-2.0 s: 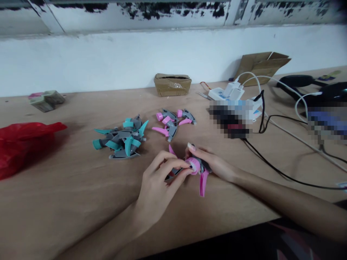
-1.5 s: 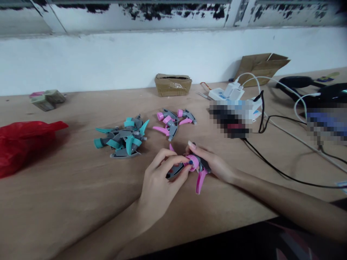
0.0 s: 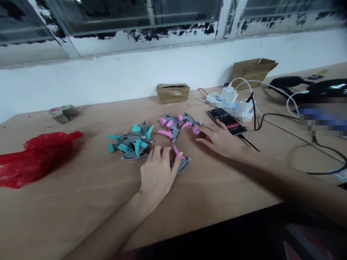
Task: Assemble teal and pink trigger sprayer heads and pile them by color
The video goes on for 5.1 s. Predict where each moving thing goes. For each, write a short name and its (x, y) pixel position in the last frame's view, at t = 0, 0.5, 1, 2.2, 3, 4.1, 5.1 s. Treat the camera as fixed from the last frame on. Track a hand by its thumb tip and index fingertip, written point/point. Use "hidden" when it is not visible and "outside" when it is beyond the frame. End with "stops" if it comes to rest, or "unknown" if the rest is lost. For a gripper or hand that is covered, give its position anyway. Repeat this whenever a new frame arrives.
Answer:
pink and grey trigger sprayer head: (202, 131) (190, 127) (195, 127) stops
pink and grey trigger sprayer head: (182, 162) (197, 168) (196, 167) (218, 160) (212, 159) stops
small white washer: hidden hidden hidden (209, 155) hidden (205, 156) (203, 160)
left hand: (180, 156)/(171, 152) (191, 170)/(192, 161) (194, 167)/(190, 161) (203, 168)/(205, 156) (199, 163)/(205, 153) (195, 157)/(202, 156) (197, 158)/(200, 162)
right hand: (198, 139)/(195, 128) (186, 140)/(185, 125) (192, 197)/(186, 159) (206, 140)/(202, 162) (205, 144)/(203, 155) (203, 144)/(203, 157) (204, 148)/(204, 159)

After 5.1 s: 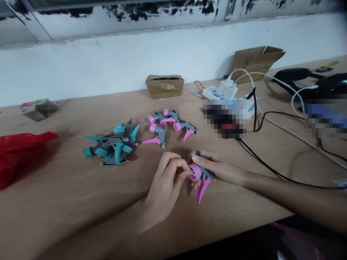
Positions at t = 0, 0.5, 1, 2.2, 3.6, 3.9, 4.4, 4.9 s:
pink and grey trigger sprayer head: (202, 174) (208, 162) (199, 170) (202, 172) (201, 173) (203, 170) (203, 172) (200, 172)
small white washer: (192, 172) (191, 172) (188, 165) (191, 168) hidden (197, 165) (197, 169) (195, 169)
left hand: (185, 170)/(188, 174) (181, 169)/(184, 173) (180, 166)/(181, 168) (188, 173)/(189, 169) (189, 172)/(189, 172) (188, 175)/(194, 169) (194, 182)/(197, 171) (196, 182)/(191, 163)
right hand: (193, 159)/(193, 170) (199, 140)/(194, 154) (193, 159)/(188, 163) (193, 159)/(192, 164) (194, 165)/(188, 164) (197, 157)/(195, 168) (195, 160)/(194, 169) (198, 168)/(191, 167)

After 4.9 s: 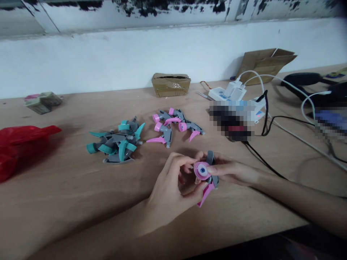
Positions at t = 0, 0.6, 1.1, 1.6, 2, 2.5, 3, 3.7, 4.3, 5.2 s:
pink and grey trigger sprayer head: (192, 128) (192, 128) (192, 128) (192, 128) (192, 128) (192, 131) (199, 129) (203, 136) hidden hidden
pink and grey trigger sprayer head: (207, 174) (200, 175) (203, 170) (177, 128) (179, 141) hidden hidden hidden hidden hidden
pile of pink and grey sprayer heads: (168, 123) (168, 123) (168, 123) (168, 123) (168, 123) (161, 128) (167, 123) (183, 117) (181, 117) (185, 115)
small white washer: (202, 170) (196, 172) (192, 163) hidden hidden hidden hidden hidden hidden hidden
left hand: (203, 184)/(199, 165) (199, 182)/(196, 167) (195, 169)/(196, 154) (172, 124)/(166, 120) (124, 153)/(122, 144) (141, 180)/(147, 177) (137, 176)/(143, 173) (139, 178)/(143, 176) (115, 161)/(112, 155) (107, 156)/(110, 142)
right hand: (206, 171)/(198, 168) (205, 168)/(197, 166) (202, 152)/(196, 157) (206, 143)/(194, 157) (195, 168)/(191, 159) (147, 156)/(150, 122) (153, 140)/(154, 115) (175, 132)/(179, 105) (176, 135)/(180, 111) (170, 173)/(167, 149)

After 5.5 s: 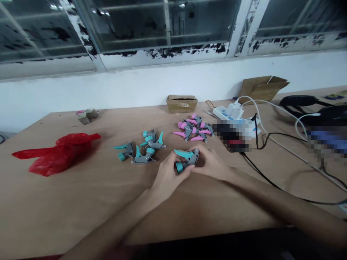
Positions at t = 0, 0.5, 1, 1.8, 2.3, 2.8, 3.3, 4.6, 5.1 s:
teal and grey trigger sprayer head: (186, 160) (200, 151) (204, 160) (203, 155) (203, 153) (202, 156) (203, 155) (200, 156) (201, 159)
left hand: (190, 166)/(185, 157) (193, 164)/(193, 158) (198, 171)/(202, 165) (192, 161)/(198, 160) (192, 162)/(199, 158) (189, 161)/(196, 160) (193, 162)/(197, 158) (197, 167)/(196, 160) (196, 172)/(198, 163)
right hand: (188, 170)/(187, 154) (202, 146)/(195, 150) (198, 146)/(193, 154) (204, 143)/(200, 152) (203, 141)/(200, 150) (201, 143)/(198, 153) (201, 142)/(199, 153) (196, 156)/(196, 150) (195, 159)/(198, 155)

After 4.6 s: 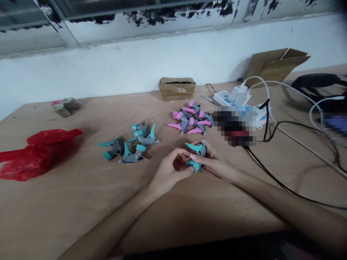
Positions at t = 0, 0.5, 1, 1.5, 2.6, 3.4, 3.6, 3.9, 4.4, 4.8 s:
teal and grey trigger sprayer head: (197, 157) (198, 160) (198, 158) (199, 157) (199, 155) (204, 152) (204, 155) (204, 155) (194, 152) (193, 154)
small white washer: hidden hidden hidden hidden (185, 160) (181, 156) (178, 155) (175, 152) (183, 154) (184, 155)
left hand: (193, 168)/(192, 159) (192, 173)/(195, 163) (191, 172)/(195, 164) (187, 169)/(186, 163) (183, 165)/(186, 167) (175, 156)/(178, 161) (171, 154)/(173, 161) (171, 151)/(174, 156) (183, 159)/(186, 154) (182, 159)/(183, 152)
right hand: (192, 156)/(192, 148) (191, 160)/(195, 153) (193, 158)/(196, 152) (193, 158)/(199, 152) (196, 158)/(200, 150) (199, 149)/(206, 131) (202, 147)/(206, 131) (200, 172)/(196, 154) (194, 164)/(191, 152) (193, 166)/(189, 152)

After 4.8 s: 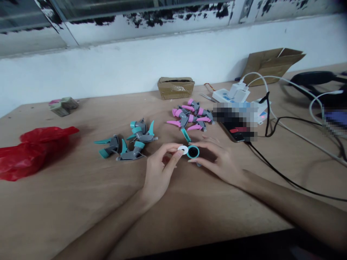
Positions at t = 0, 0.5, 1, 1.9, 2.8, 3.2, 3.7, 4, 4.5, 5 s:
teal and grey trigger sprayer head: (192, 148) (189, 154) (190, 155) (192, 154) (193, 152) (189, 151) (170, 145) (160, 130) (143, 108) hidden
small white washer: (183, 149) (190, 159) (190, 158) (190, 160) (190, 157) (189, 156) (168, 147) (158, 132) (141, 109) hidden
left hand: (182, 153)/(182, 147) (186, 157)/(187, 154) (187, 162)/(189, 158) (186, 164)/(186, 163) (188, 161)/(188, 164) (188, 164)/(193, 160) (120, 141)/(124, 138) (111, 151)/(111, 146) (116, 148)/(113, 140) (116, 149)/(114, 141)
right hand: (193, 161)/(189, 146) (191, 168)/(185, 154) (192, 166)/(187, 155) (192, 166)/(189, 156) (192, 163)/(191, 154) (192, 161)/(188, 152) (169, 153)/(167, 143) (156, 138)/(157, 129) (141, 114)/(142, 108) (133, 128)/(134, 121)

